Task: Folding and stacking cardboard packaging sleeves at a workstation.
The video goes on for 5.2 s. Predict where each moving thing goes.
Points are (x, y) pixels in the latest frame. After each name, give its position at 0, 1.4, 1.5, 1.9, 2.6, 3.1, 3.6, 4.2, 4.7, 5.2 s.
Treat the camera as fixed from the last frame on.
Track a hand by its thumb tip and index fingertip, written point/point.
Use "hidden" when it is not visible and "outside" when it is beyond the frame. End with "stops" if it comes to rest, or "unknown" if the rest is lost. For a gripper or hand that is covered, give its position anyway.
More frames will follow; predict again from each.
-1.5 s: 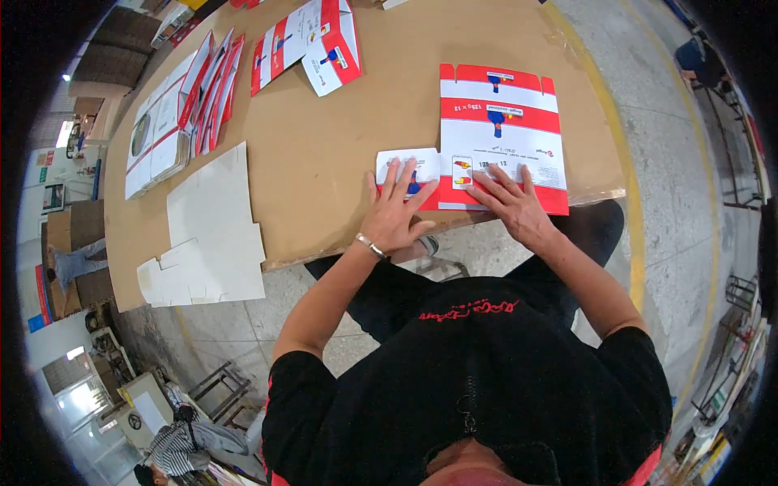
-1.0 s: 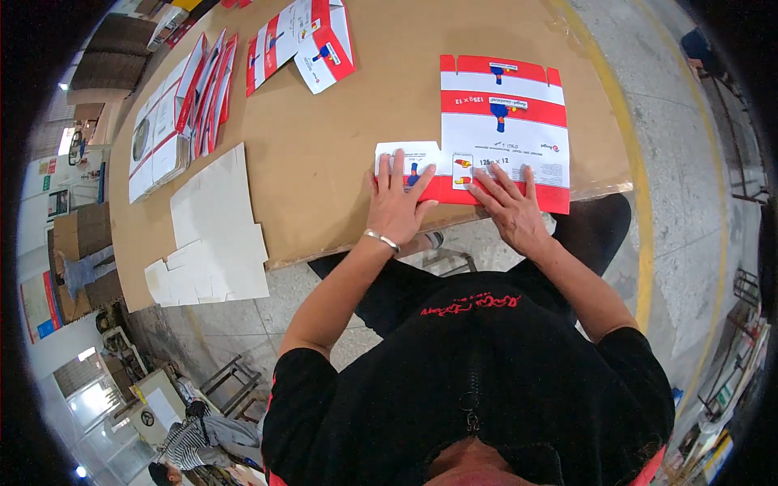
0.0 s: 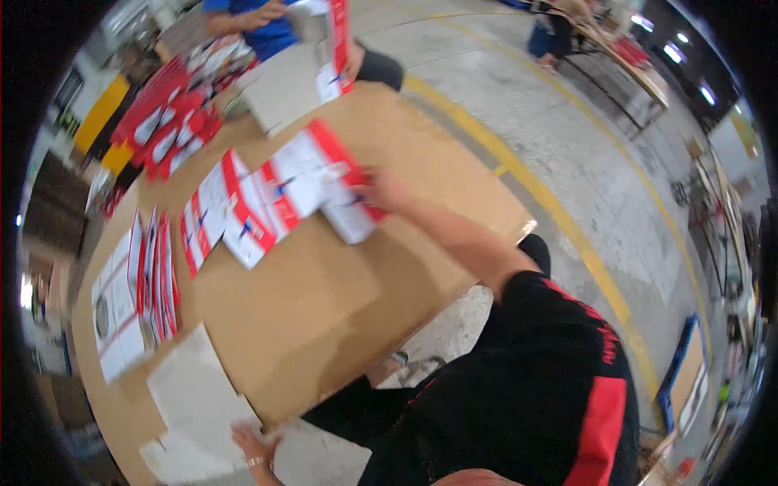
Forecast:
red and white cardboard sleeve: (319, 180) (273, 183) stops
red and white cardboard sleeve: (197, 407) (446, 255) (446, 251) (449, 239) (404, 248) (425, 235) (394, 263) (412, 247) (418, 244) (419, 244)
left hand: (283, 440)/(239, 422) (387, 336)/(381, 321) (410, 337)/(411, 324) (439, 313)/(424, 277) (423, 361)/(404, 325) (373, 333)/(366, 327) (352, 372)/(336, 340) (322, 321)/(301, 320) (391, 327)/(384, 296) (387, 317)/(374, 288)
right hand: (357, 191)/(360, 178) (490, 288)/(491, 261) (485, 282)/(494, 245) (467, 302)/(468, 283) (472, 267)/(455, 251) (492, 254)/(480, 234) (436, 315)/(412, 286) (443, 309)/(421, 283) (438, 303)/(416, 282) (433, 304)/(414, 283)

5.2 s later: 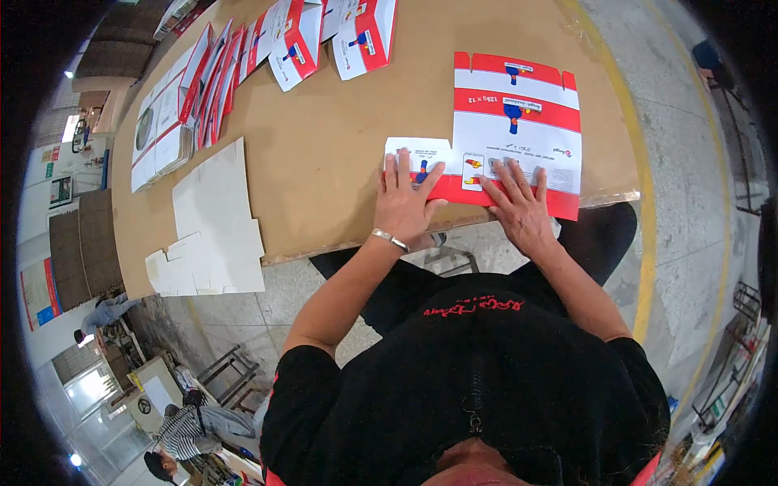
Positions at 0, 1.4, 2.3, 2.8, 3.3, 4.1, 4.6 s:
red and white cardboard sleeve: (511, 140) (479, 49) (389, 21) stops
red and white cardboard sleeve: (213, 226) (213, 230) (364, 196) (484, 174) (500, 153) (479, 128) (520, 126)
left hand: (440, 198)/(439, 162) (308, 239)/(267, 220) (375, 262)/(364, 223) (435, 205)/(426, 193) (489, 195)/(487, 171) (488, 253)/(491, 205) (405, 233)/(411, 212)
right hand: (492, 208)/(484, 177) (548, 85)/(552, 85) (490, 215)/(473, 208) (580, 225)/(584, 207) (588, 199)/(610, 195) (530, 196)/(532, 168) (568, 191)/(561, 162)

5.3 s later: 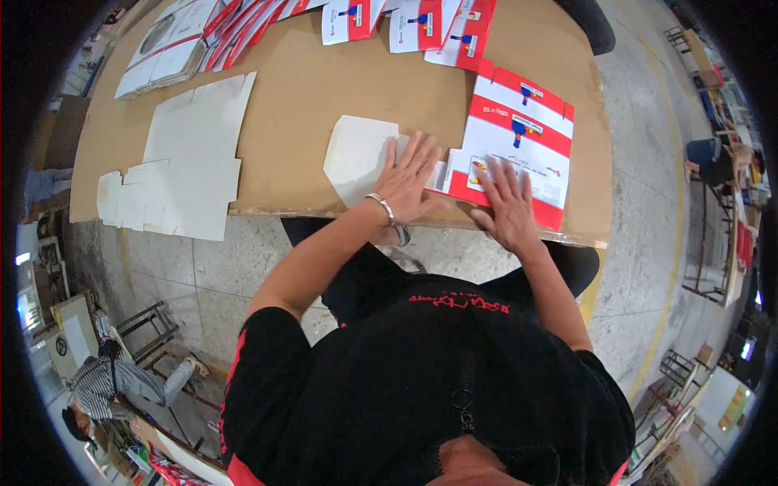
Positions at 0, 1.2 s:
left hand: (442, 200)/(439, 151) (416, 195)/(434, 165)

